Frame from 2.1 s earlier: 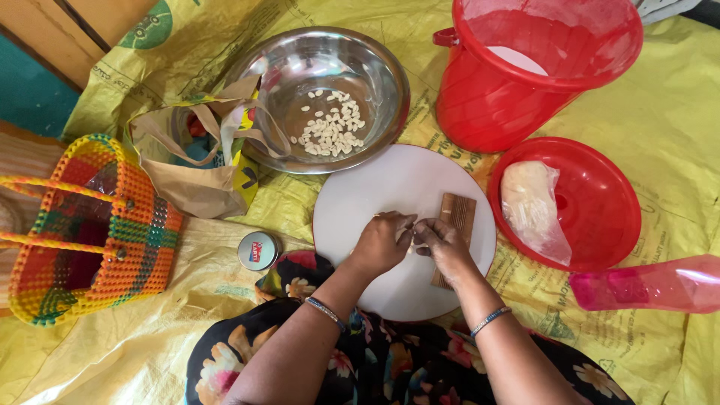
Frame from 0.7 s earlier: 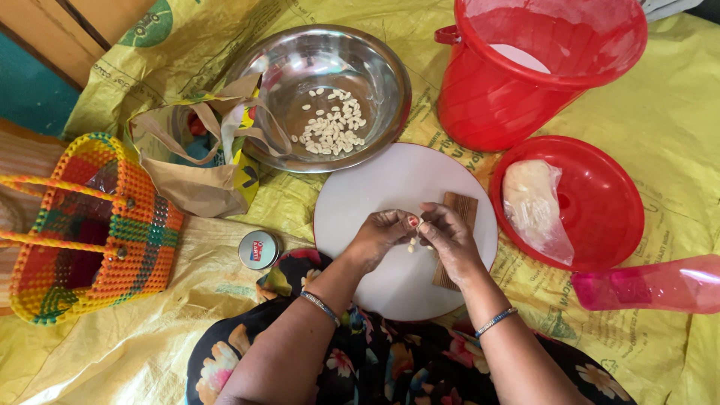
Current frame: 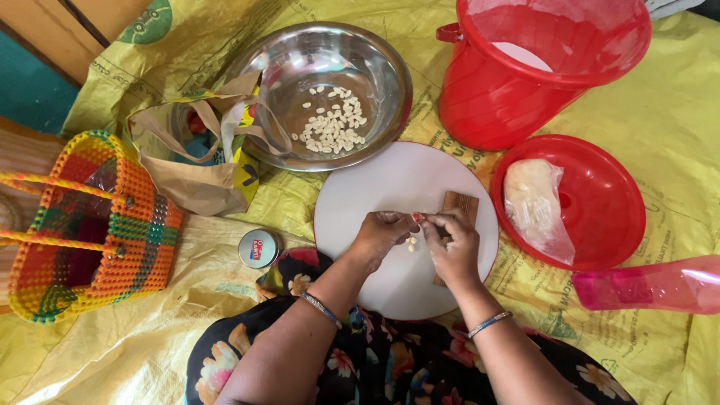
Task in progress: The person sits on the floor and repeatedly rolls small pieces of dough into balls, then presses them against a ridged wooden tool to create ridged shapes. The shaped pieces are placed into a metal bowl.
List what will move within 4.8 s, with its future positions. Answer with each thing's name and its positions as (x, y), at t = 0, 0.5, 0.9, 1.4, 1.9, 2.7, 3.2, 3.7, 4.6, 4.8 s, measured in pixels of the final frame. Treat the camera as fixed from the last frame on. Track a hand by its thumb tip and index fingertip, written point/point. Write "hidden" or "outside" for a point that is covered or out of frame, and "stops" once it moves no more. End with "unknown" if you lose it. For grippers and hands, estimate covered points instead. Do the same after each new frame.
small lump of pale dough: (414, 219) (414, 220) (413, 219) (407, 215) (381, 249) (395, 248) (400, 254) (406, 241) (402, 234) (403, 228)
left hand: (418, 217)/(417, 225) (415, 218)/(420, 223) (417, 218)/(416, 225) (407, 210)/(414, 229) (373, 245)/(368, 235) (392, 254)/(386, 245) (391, 254)/(388, 246) (405, 235)/(402, 238) (396, 236)/(401, 227) (401, 230)/(403, 224)
right hand: (424, 223)/(428, 220) (419, 228)/(418, 212) (419, 224)/(423, 216) (415, 228)/(420, 218) (425, 242)/(422, 235) (398, 252)/(399, 246) (404, 261)/(406, 260) (405, 254)/(410, 248) (406, 240)/(405, 235) (406, 235)/(406, 233)

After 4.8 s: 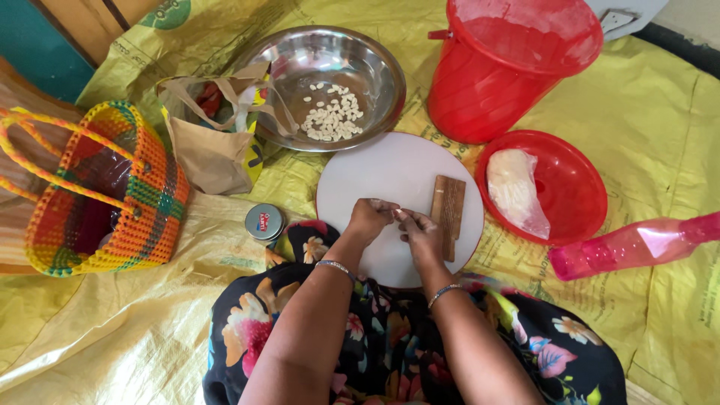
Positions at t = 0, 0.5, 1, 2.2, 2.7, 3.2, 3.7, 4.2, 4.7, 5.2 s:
small lump of pale dough: (397, 211) (401, 205) (402, 210) (391, 217) (390, 218) (390, 223) (384, 229) (381, 226) stops
left hand: (394, 213)/(396, 209) (397, 204)/(400, 203) (397, 207)/(400, 209) (393, 213)/(389, 224) (394, 217)/(388, 219) (393, 221)/(389, 221) (379, 230)/(375, 230) (387, 207)/(377, 210) (375, 201)/(370, 203) (375, 205)/(374, 207)
right hand: (401, 215)/(400, 215) (409, 208)/(404, 209) (402, 210)/(407, 209) (388, 222)/(394, 215) (388, 225)/(394, 209) (390, 226)/(392, 214) (383, 232)/(386, 225) (410, 213)/(411, 212) (419, 215)/(419, 204) (428, 226)/(427, 217)

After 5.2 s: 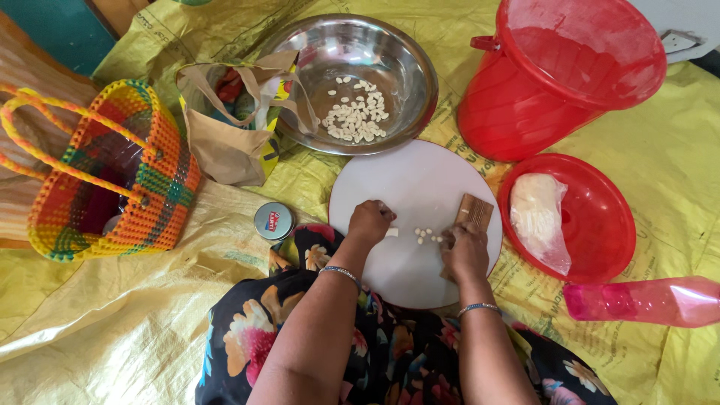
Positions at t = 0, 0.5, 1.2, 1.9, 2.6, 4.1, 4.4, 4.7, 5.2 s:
small lump of pale dough: (391, 233) (391, 233) (391, 234) (394, 236) (399, 234) (409, 224) (419, 222) (414, 220) (411, 221)
left hand: (391, 214)/(390, 216) (397, 215)/(390, 219) (387, 233)/(386, 226) (391, 245)/(389, 230) (384, 222)/(386, 214) (408, 225)/(410, 218) (414, 223)/(421, 219) (412, 224)/(415, 224) (408, 221)/(407, 225)
right hand: (444, 243)/(444, 233) (427, 239)/(427, 226) (408, 234)/(410, 230) (397, 242)/(399, 236) (404, 232)/(399, 235) (416, 227)/(410, 226) (425, 224)/(424, 226) (419, 223)/(421, 220) (416, 222)/(415, 216)

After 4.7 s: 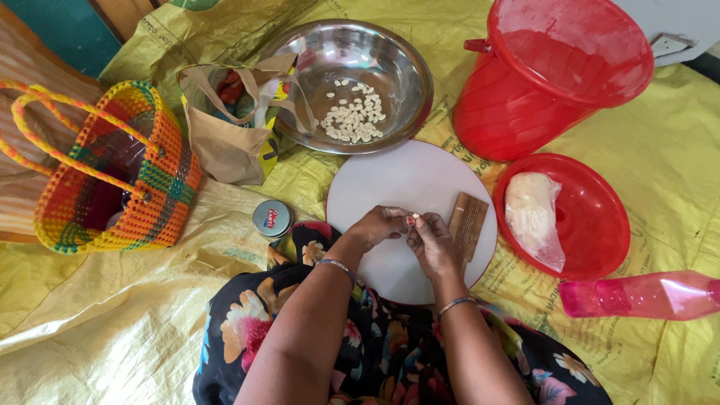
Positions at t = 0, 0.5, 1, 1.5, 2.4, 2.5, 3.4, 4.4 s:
left hand: (413, 220)/(416, 221) (409, 218)/(407, 223) (403, 214)/(400, 220) (406, 213)/(406, 219) (410, 211)/(407, 221) stops
right hand: (419, 220)/(421, 216) (416, 218)/(415, 212) (406, 220)/(411, 213) stops

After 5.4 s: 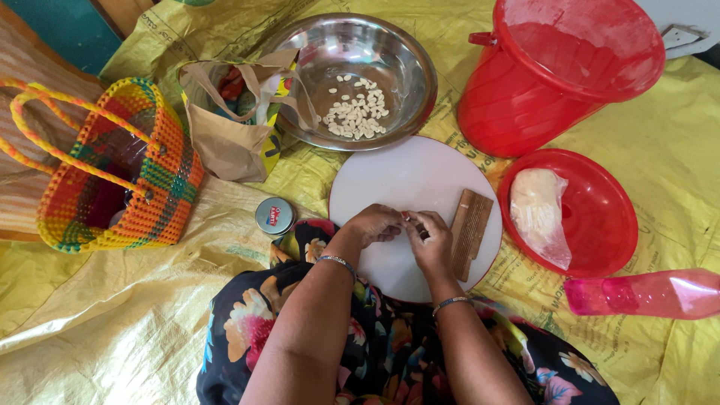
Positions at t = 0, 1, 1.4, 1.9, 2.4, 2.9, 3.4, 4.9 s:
small lump of pale dough: (405, 217) (397, 200) (405, 210) (401, 215) (398, 220) (404, 219) (407, 216) (409, 209)
left hand: (405, 220)/(404, 221) (397, 189)/(402, 208) (411, 209)/(409, 217) (384, 217)/(380, 211) (396, 226)/(393, 216) (400, 222)/(401, 216) (388, 210)/(385, 209) (410, 212)/(409, 206)
right hand: (406, 224)/(410, 215) (399, 234)/(400, 231) (408, 220)/(417, 206) (427, 222)/(435, 213) (410, 224)/(408, 221) (407, 223)/(408, 221) (410, 216)/(410, 210) (416, 212)/(413, 211)

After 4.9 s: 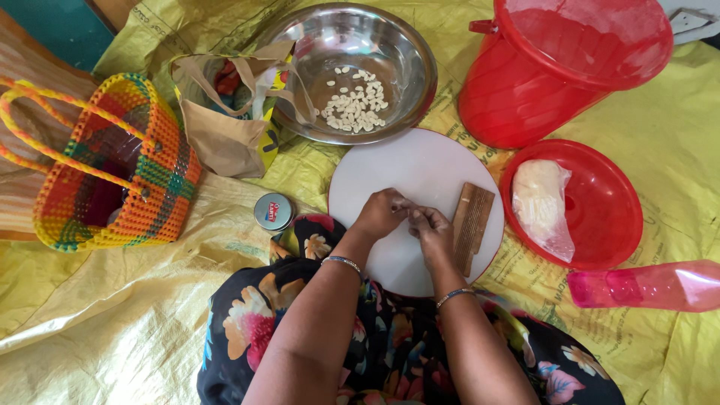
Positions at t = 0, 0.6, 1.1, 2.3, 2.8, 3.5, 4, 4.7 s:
small lump of pale dough: (408, 209) (416, 205) (399, 209) (396, 214) (391, 211) (386, 219) (401, 225) hidden
left hand: (409, 212)/(409, 206) (412, 207)/(413, 202) (390, 171)/(411, 185) (372, 170)/(420, 179) (354, 164)/(404, 164) (355, 167)/(385, 173) (394, 222)/(391, 217) (394, 228)/(388, 222)
right hand: (415, 212)/(413, 211) (424, 211)/(422, 203) (407, 210)/(406, 206) (402, 247)/(406, 202) (397, 248)/(398, 200) (413, 225)/(417, 226) (406, 233)/(409, 215) (395, 238)/(400, 232)

